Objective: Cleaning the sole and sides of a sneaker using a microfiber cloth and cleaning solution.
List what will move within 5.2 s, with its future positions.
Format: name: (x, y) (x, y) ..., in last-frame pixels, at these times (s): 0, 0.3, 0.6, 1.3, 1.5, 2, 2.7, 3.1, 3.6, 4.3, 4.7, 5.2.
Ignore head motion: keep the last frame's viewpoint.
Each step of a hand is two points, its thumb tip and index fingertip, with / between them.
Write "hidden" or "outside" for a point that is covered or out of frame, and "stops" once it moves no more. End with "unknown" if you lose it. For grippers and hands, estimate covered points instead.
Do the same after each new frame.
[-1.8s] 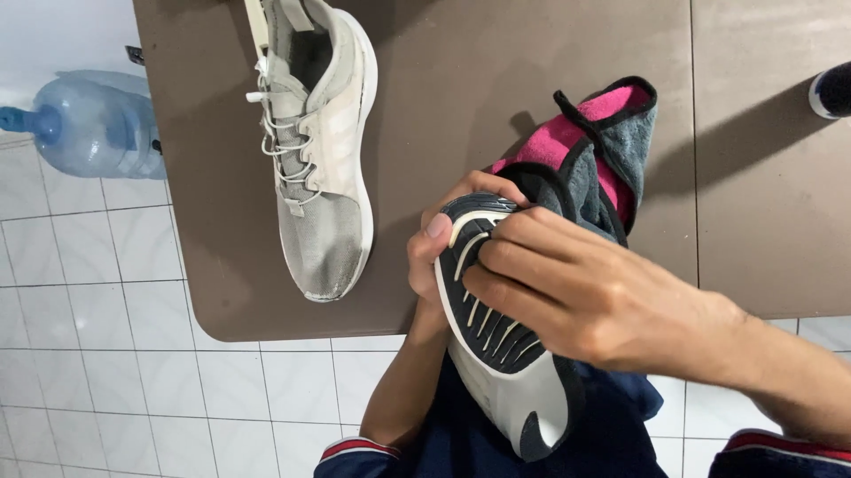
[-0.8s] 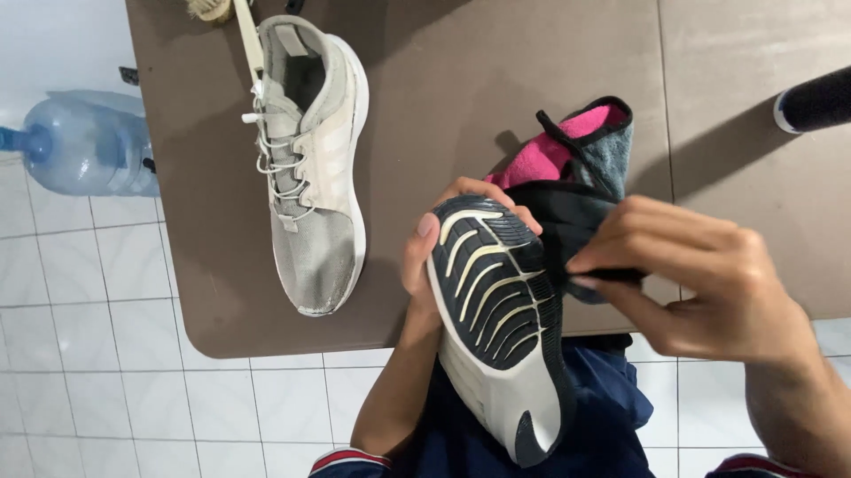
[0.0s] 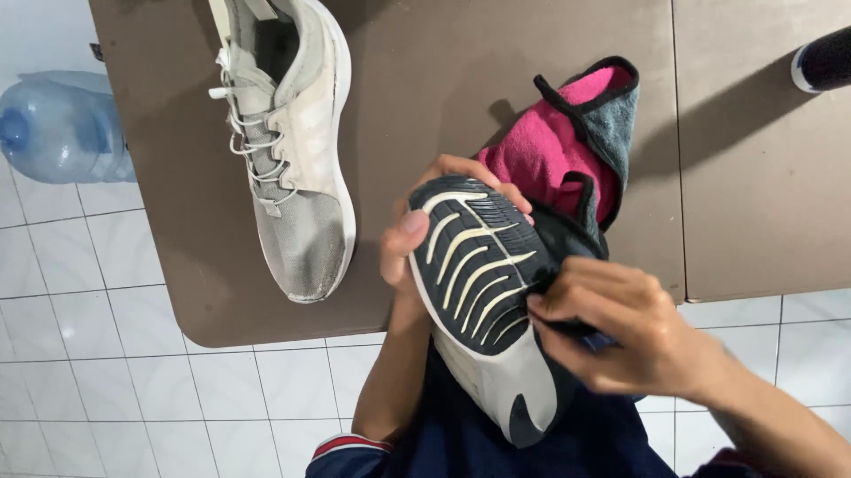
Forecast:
sneaker with black and white sole: (492, 308) (491, 311) (491, 309) (484, 309) (486, 310) (477, 309) (475, 309) (475, 310) stops
pink and grey microfiber cloth: (565, 179) (566, 187) (567, 183) (567, 183) (564, 182) (558, 177) (554, 175) (556, 174) (553, 173) (555, 174) (553, 168) (551, 165)
left hand: (426, 220)/(492, 187) (432, 216)/(496, 188) (428, 210)/(491, 183) (405, 218)/(473, 185) (407, 219)/(475, 185) (402, 222)/(471, 187) (401, 226)/(471, 191) (396, 227)/(467, 192) (384, 223)/(460, 192) (378, 241)/(456, 201) (386, 229)/(461, 195) (383, 233)/(457, 196)
right hand: (527, 317)/(548, 318) (544, 334)/(545, 330) (527, 333)/(522, 323) (562, 294)/(573, 287) (521, 300)/(533, 295) (533, 287)/(540, 287) (520, 296)/(521, 298) (531, 290)/(541, 289) (507, 290)/(521, 292) (536, 280)/(531, 268) (531, 266)/(507, 268) (501, 268)/(512, 263)

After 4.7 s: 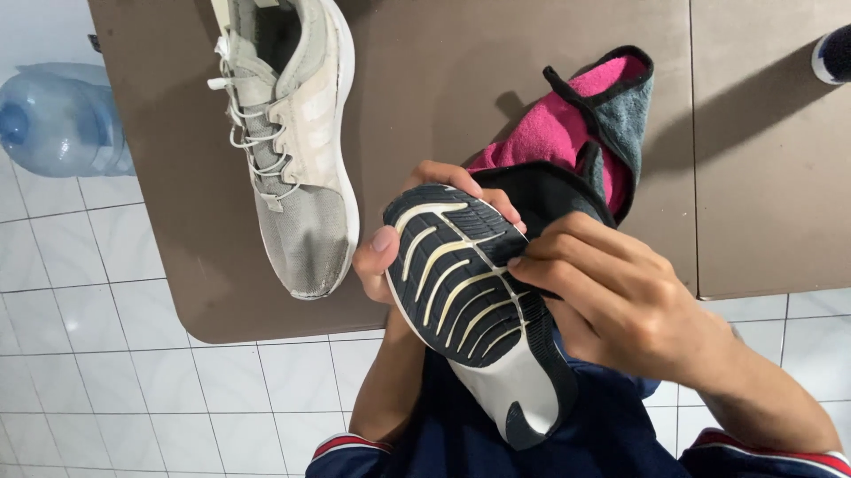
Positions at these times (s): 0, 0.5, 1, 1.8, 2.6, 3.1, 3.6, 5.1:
sneaker with black and white sole: (481, 313) (479, 315) (484, 313) (490, 311) (499, 309) (487, 311) stops
left hand: (394, 228)/(472, 193) (390, 232)/(467, 193) (401, 234)/(472, 190) (420, 232)/(487, 194) (438, 223)/(496, 186) (414, 228)/(481, 190) stops
right hand: (544, 268)/(519, 269) (513, 268)/(525, 263) (517, 275)/(530, 266) (521, 281)/(536, 277) (560, 244)/(559, 274) (518, 280)/(527, 270) (567, 253)/(567, 250) (511, 285)/(508, 268)

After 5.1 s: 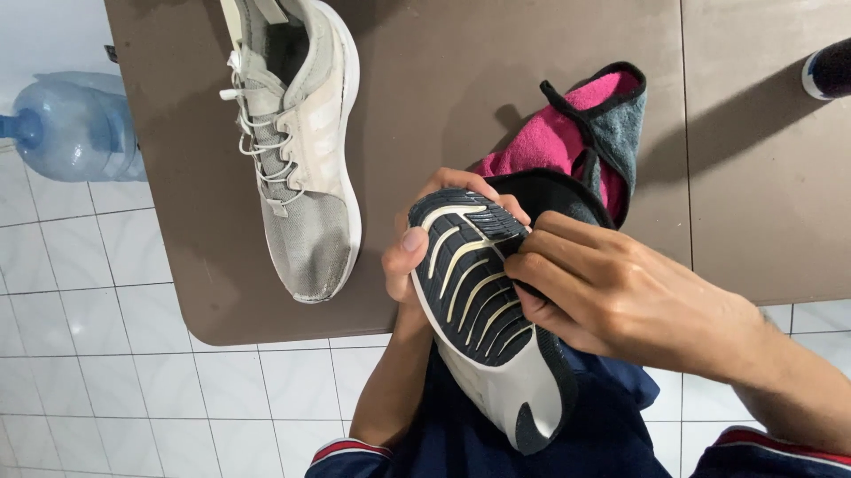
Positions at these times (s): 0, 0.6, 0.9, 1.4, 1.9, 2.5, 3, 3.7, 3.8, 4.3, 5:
sneaker with black and white sole: (492, 320) (492, 320) (497, 321) (489, 325) (498, 325) (500, 325) (503, 329) (504, 325) (504, 326) (502, 333) (506, 335)
left hand: (420, 233)/(488, 200) (421, 233)/(490, 199) (427, 242)/(492, 202) (409, 246)/(480, 207) (425, 244)/(488, 205) (429, 239)/(494, 203) (435, 240)/(498, 205) (432, 238)/(494, 204) (436, 239)/(498, 204) (429, 246)/(498, 207) (435, 255)/(503, 207)
right hand: (512, 292)/(509, 276) (511, 287)/(516, 277) (532, 288)/(534, 275) (564, 273)/(567, 270) (541, 270)/(553, 285) (535, 277)/(543, 279) (546, 268)/(559, 284) (535, 271)/(549, 289) (541, 274)/(563, 295) (563, 259)/(565, 261) (555, 253)/(556, 245)

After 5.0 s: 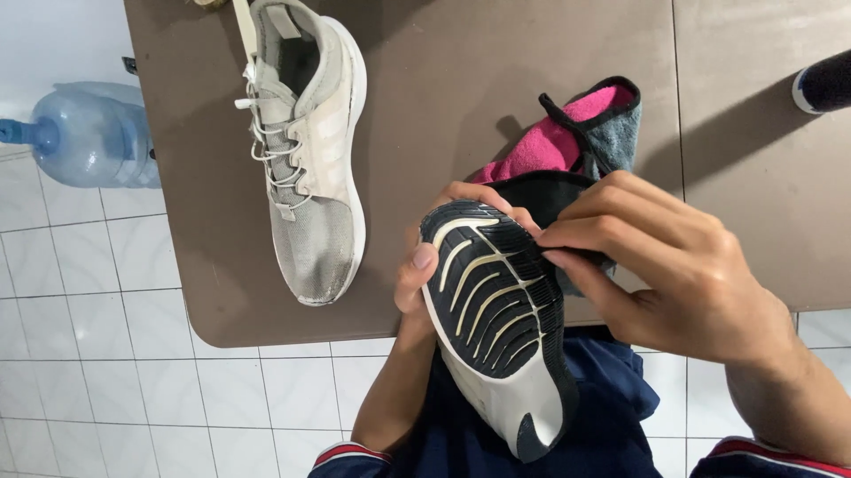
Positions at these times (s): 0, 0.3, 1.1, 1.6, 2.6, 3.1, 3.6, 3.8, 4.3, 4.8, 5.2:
left hand: (432, 252)/(497, 208) (439, 256)/(509, 210) (434, 245)/(506, 209) (434, 235)/(508, 209) (445, 240)/(514, 215) (453, 233)/(516, 211) (459, 234)/(522, 206) (451, 235)/(515, 208) (448, 218)/(513, 200) (447, 228)/(509, 203) (443, 221)/(504, 196)
right hand: (544, 250)/(546, 242) (518, 270)/(518, 263) (473, 298)/(461, 283) (481, 291)/(462, 280) (504, 265)/(479, 265) (516, 250)/(488, 257) (530, 269)/(521, 258) (517, 284)/(513, 270) (504, 298)/(471, 310) (520, 266)/(506, 260) (508, 305)/(481, 309)

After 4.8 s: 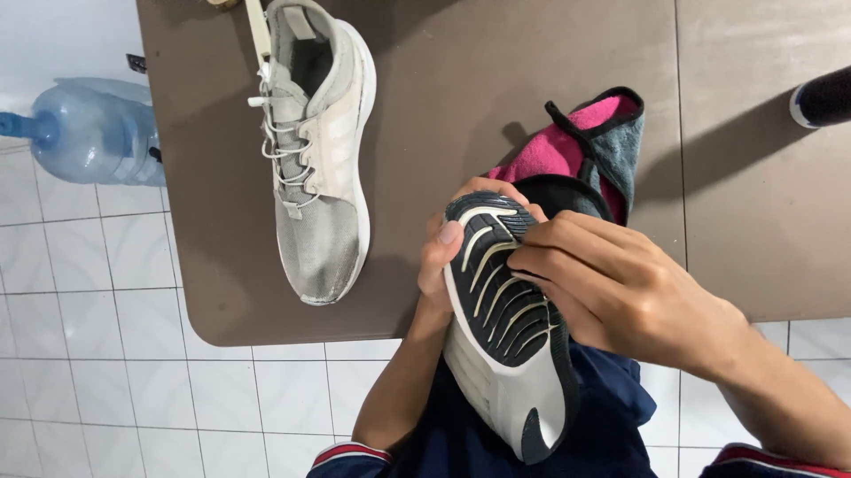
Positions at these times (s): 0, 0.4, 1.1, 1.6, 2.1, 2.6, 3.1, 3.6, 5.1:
pink and grey microfiber cloth: (574, 175) (578, 186) (579, 195) (577, 175) (577, 177) (578, 167) (576, 174) (571, 169) (597, 124)
left hand: (459, 229)/(519, 206) (454, 222)/(514, 199) (467, 229)/(525, 204) (440, 214)/(525, 208) (447, 217)/(525, 208) (455, 223)/(528, 214) (456, 222)/(529, 214) (451, 227)/(522, 214) (458, 249)/(505, 186)
right hand: (531, 267)/(516, 261) (518, 305)/(491, 309) (500, 351)/(487, 345) (559, 272)/(555, 273) (549, 247)/(550, 253) (538, 251)/(528, 253) (515, 281)/(499, 314) (542, 258)/(535, 264) (489, 203)/(493, 205)

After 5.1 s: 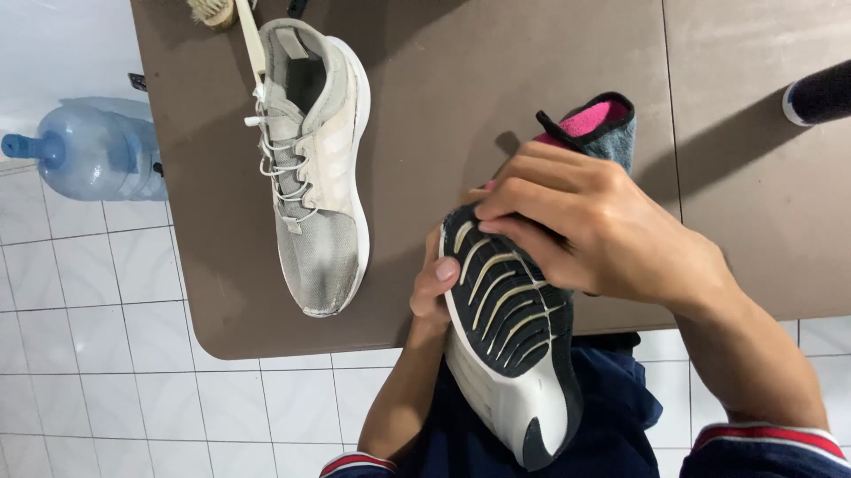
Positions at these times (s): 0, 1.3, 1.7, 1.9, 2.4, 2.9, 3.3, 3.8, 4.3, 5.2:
sneaker with black and white sole: (509, 335) (503, 335) (502, 332) (501, 331) (501, 329) (499, 330) (505, 327) (490, 330) stops
pink and grey microfiber cloth: (588, 141) (589, 194) (581, 189) (572, 151) (578, 149) (567, 185) (582, 187) (573, 183) (572, 182) (580, 146)
left hand: (456, 266)/(501, 200) (445, 262)/(516, 204) (450, 259)/(516, 198) (443, 259)/(508, 196) (450, 258)/(478, 216) (452, 267)/(520, 204) (452, 260)/(516, 203) (454, 253)/(513, 200) (430, 215)/(465, 187) (418, 215)/(455, 186)
right hand: (484, 221)/(488, 222) (557, 193)/(552, 196) (512, 219)/(509, 210) (511, 221)/(513, 217) (450, 211)/(445, 224) (546, 236)/(537, 238) (593, 211)/(595, 197) (540, 276)/(530, 271) (547, 275)/(529, 268) (477, 214)/(466, 213)

